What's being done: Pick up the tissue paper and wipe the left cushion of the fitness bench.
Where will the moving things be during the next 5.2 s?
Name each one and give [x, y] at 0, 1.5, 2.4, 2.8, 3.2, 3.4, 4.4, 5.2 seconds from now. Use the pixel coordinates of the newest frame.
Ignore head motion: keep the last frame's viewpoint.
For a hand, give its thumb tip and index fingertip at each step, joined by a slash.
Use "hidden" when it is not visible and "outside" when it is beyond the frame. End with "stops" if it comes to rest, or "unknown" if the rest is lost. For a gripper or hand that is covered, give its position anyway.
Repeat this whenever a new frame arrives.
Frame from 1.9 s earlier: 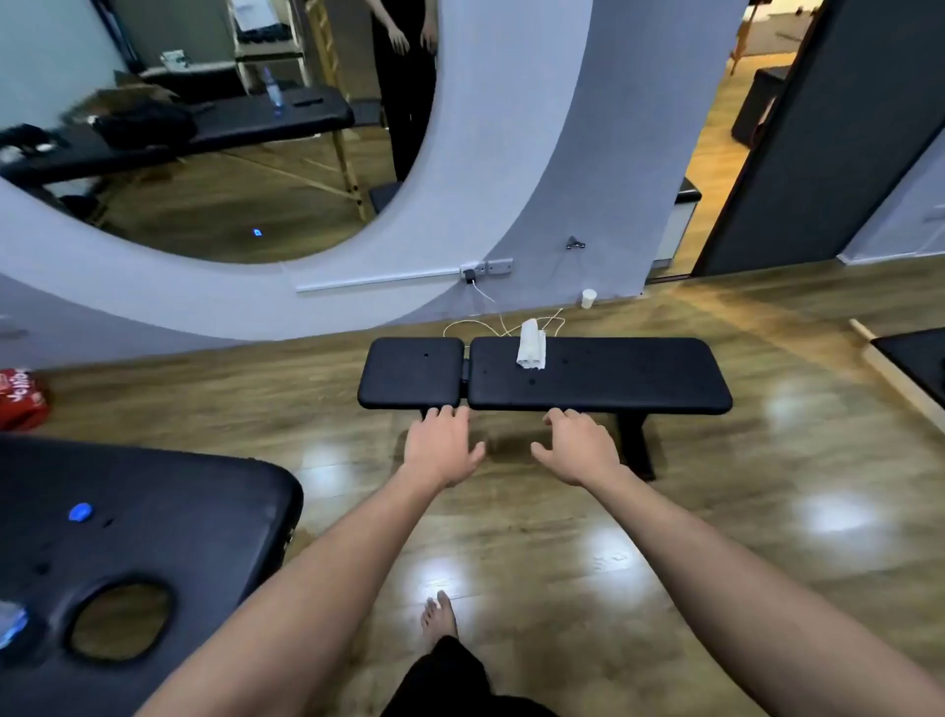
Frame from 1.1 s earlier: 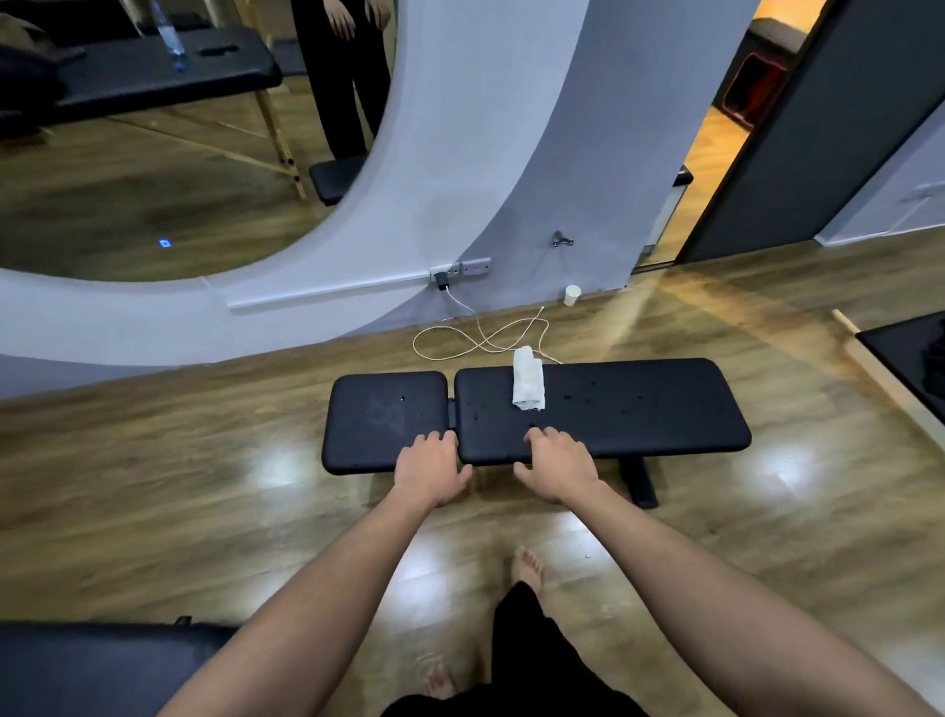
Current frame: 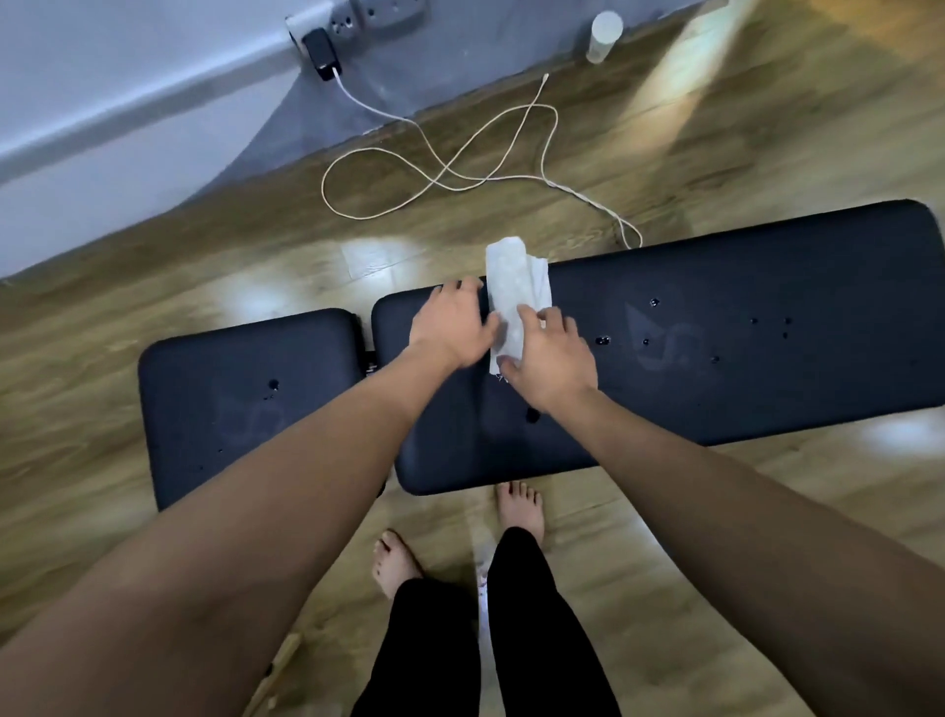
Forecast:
white folded tissue paper: [517, 300] [225, 417] [219, 407] [196, 408] [195, 395] [186, 373] [197, 486] [215, 436]
left hand: [495, 311]/[475, 289] [193, 440]/[185, 436] [197, 510]/[186, 467] [181, 523]/[180, 484] [180, 524]/[186, 488] [182, 523]/[188, 488] [171, 553]/[177, 521] [185, 530]/[177, 491]
right hand: [503, 358]/[524, 311] [237, 481]/[219, 431] [217, 445]/[198, 404] [193, 455]/[183, 424] [185, 419]/[171, 395] [183, 408]/[140, 378] [197, 503]/[155, 488] [208, 452]/[186, 428]

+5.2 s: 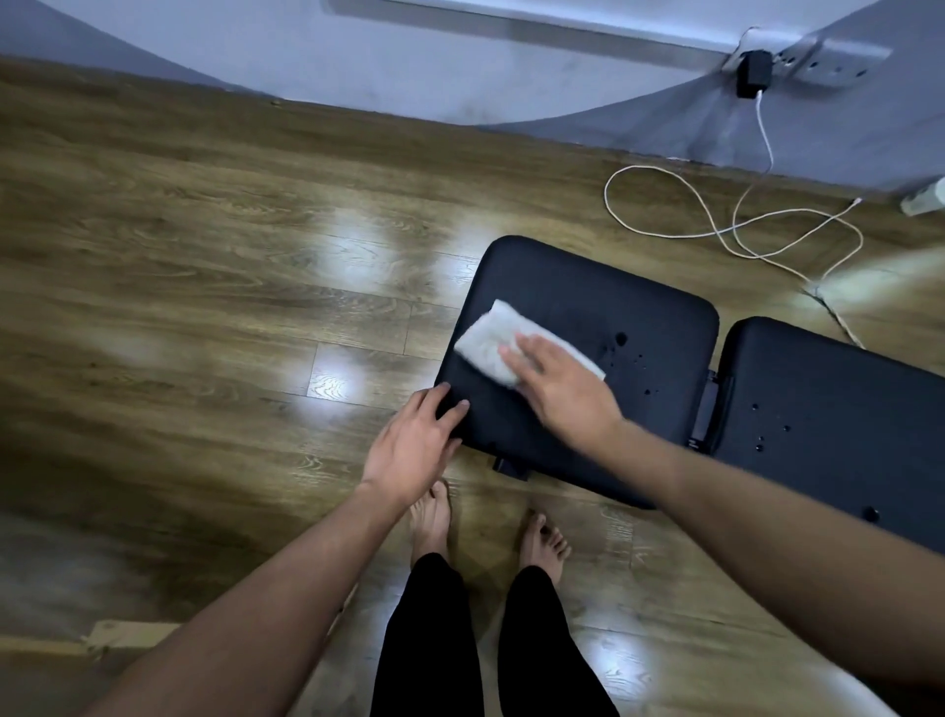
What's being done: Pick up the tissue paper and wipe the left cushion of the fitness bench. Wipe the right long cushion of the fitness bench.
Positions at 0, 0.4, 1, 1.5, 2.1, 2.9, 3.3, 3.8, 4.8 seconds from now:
white folded tissue paper: [520, 355] [553, 340] [590, 302] [605, 318] [602, 415] [679, 320] [649, 423] [733, 311] [775, 442]
left hand: [460, 432]/[467, 389] [464, 438]/[472, 396] [519, 398]/[518, 346] [510, 410]/[509, 359] [515, 404]/[513, 355] [575, 435]/[579, 384] [572, 434]/[574, 386] [619, 433]/[619, 384] [684, 452]/[681, 391]
right hand: [530, 369]/[518, 333] [544, 383]/[537, 342] [585, 341]/[580, 303] [613, 346]/[602, 308] [625, 466]/[602, 417] [685, 354]/[677, 315] [651, 484]/[643, 433] [752, 346]/[737, 297] [798, 511]/[767, 459]

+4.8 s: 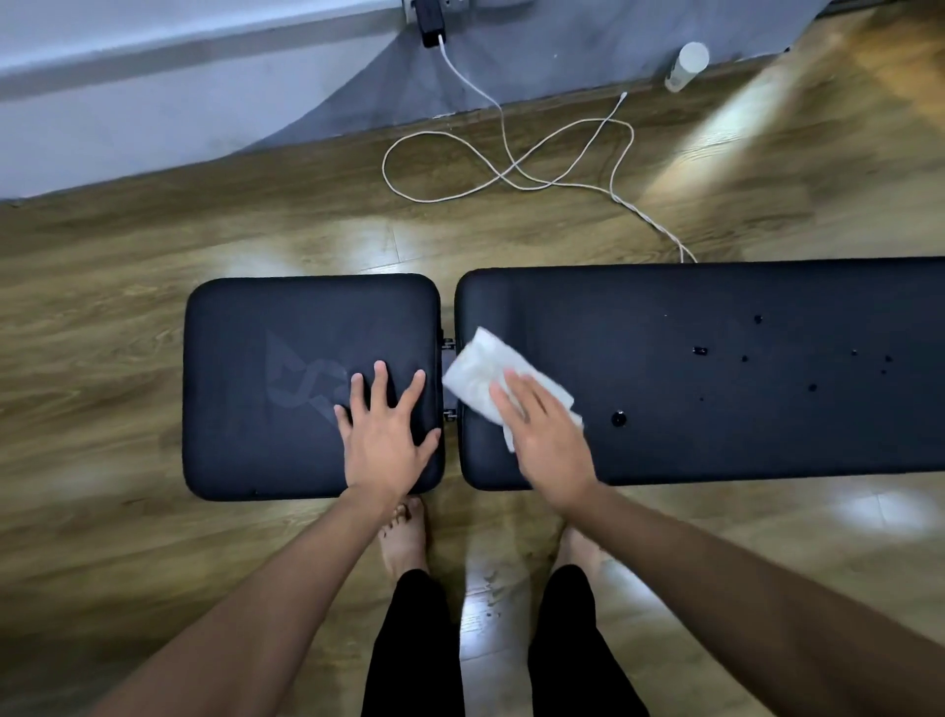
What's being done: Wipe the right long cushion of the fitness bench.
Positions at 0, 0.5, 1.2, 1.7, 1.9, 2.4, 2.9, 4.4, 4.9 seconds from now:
white folded tissue paper: [506, 387] [521, 273] [547, 310] [570, 431] [577, 346] [624, 400] [659, 305] [626, 318] [648, 341]
left hand: [435, 426]/[415, 370] [434, 426]/[415, 370] [436, 430]/[414, 373] [537, 451]/[518, 374] [543, 446]/[514, 360] [546, 446]/[522, 368] [606, 411]/[584, 347] [569, 404]/[560, 340] [568, 403]/[559, 340]
right hand: [538, 444]/[505, 405] [550, 318]/[529, 257] [566, 363]/[546, 305] [596, 490]/[570, 439] [610, 388]/[583, 339] [657, 461]/[632, 407] [676, 359]/[664, 302] [639, 366]/[630, 320] [666, 386]/[653, 343]

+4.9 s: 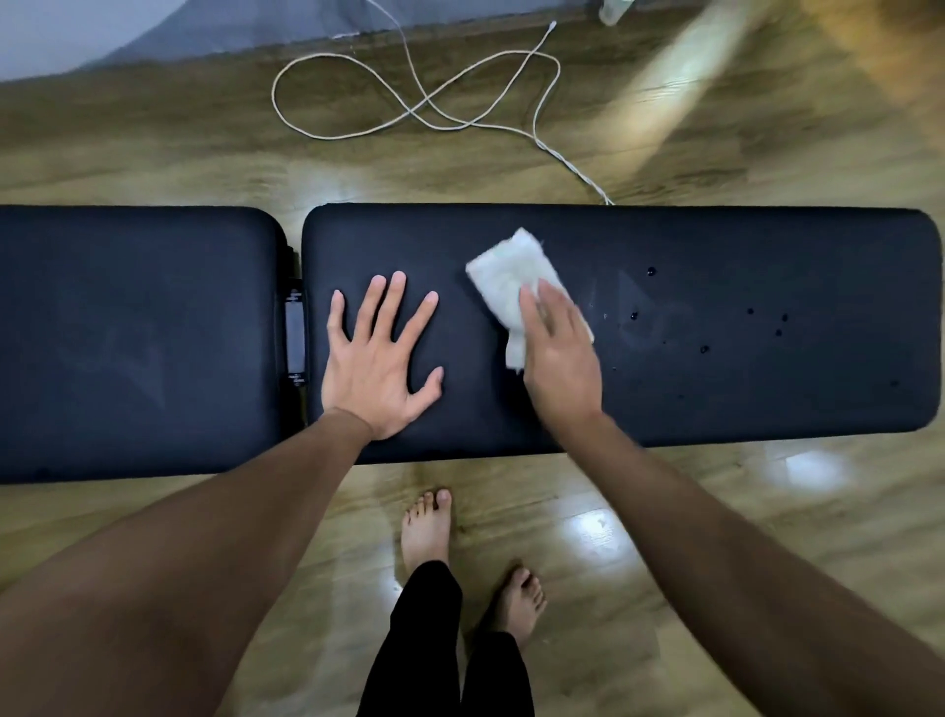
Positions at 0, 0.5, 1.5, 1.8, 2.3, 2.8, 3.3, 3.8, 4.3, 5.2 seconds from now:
white folded tissue paper: [527, 294] [550, 380] [609, 402] [636, 237] [647, 342] [659, 319] [670, 216] [689, 377] [694, 363] [747, 269]
left hand: [437, 366]/[424, 292] [436, 367]/[425, 294] [537, 310]/[530, 255] [553, 299]/[544, 242] [552, 304]/[540, 242] [553, 303]/[541, 240] [551, 301]/[541, 241] [555, 303]/[538, 243] [638, 299]/[637, 244] [641, 300]/[639, 242]
right hand: [547, 346]/[532, 296] [539, 428]/[553, 390] [602, 417]/[600, 361] [632, 241]/[637, 197] [646, 344]/[649, 288] [651, 351]/[659, 294] [668, 228]/[674, 182] [681, 398]/[689, 347] [684, 374]/[703, 321] [745, 289]/[751, 237]

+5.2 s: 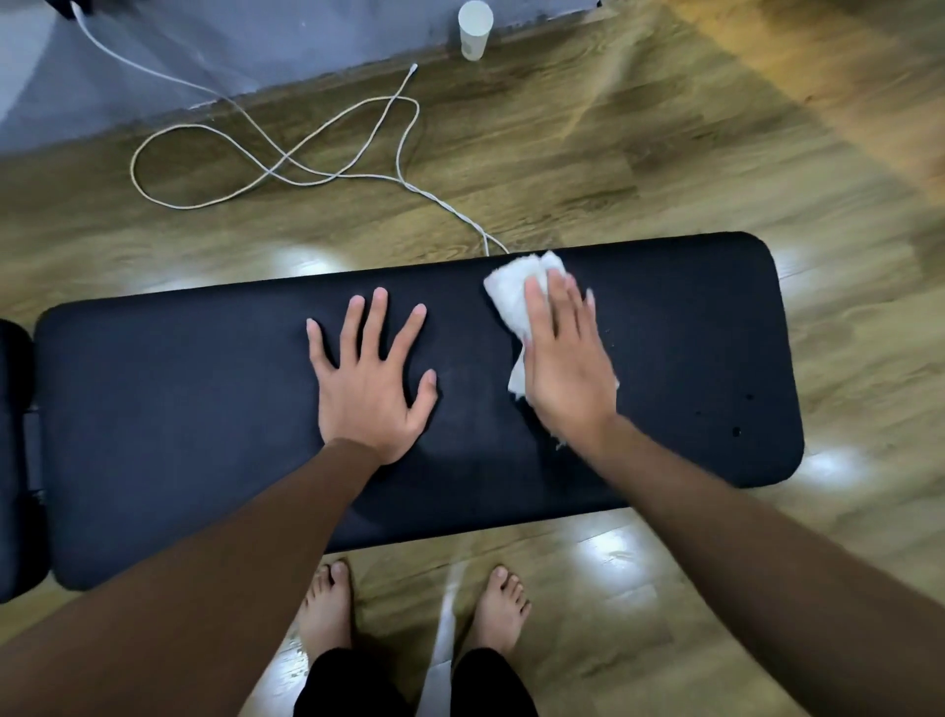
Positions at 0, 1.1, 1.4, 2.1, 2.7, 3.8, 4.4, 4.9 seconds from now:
white folded tissue paper: [540, 322] [589, 390] [610, 372] [623, 407] [654, 343] [711, 262] [731, 278] [758, 437]
left hand: [424, 368]/[410, 306] [425, 373]/[409, 306] [424, 373]/[408, 307] [426, 373]/[410, 308] [552, 363]/[534, 308] stops
right hand: [541, 345]/[538, 287] [588, 433]/[594, 380] [605, 379]/[614, 333] [616, 422]/[628, 374] [648, 348]/[660, 294] [703, 292]/[694, 230] [727, 305]/[718, 248] [752, 468]/[743, 407]

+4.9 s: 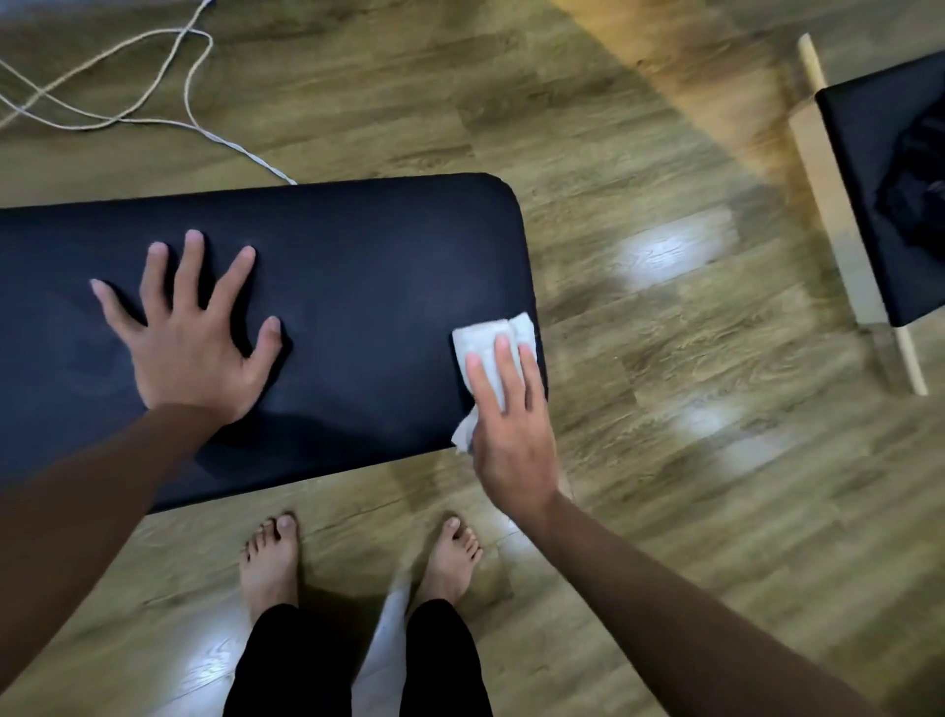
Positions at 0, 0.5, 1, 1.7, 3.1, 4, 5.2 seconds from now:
white folded tissue paper: [496, 384] [478, 217] [510, 358] [506, 397] [344, 231] [283, 321] [212, 282]
left hand: [269, 315]/[237, 249] [267, 315]/[237, 250] [268, 316]/[236, 249] [269, 317]/[236, 249] [184, 342]/[146, 263] [185, 341]/[146, 263] [81, 350]/[41, 275]
right hand: [495, 416]/[479, 355] [472, 239]/[460, 175] [491, 356]/[488, 305] [494, 431]/[485, 374] [338, 268]/[321, 193] [279, 364]/[255, 296] [210, 307]/[171, 236]

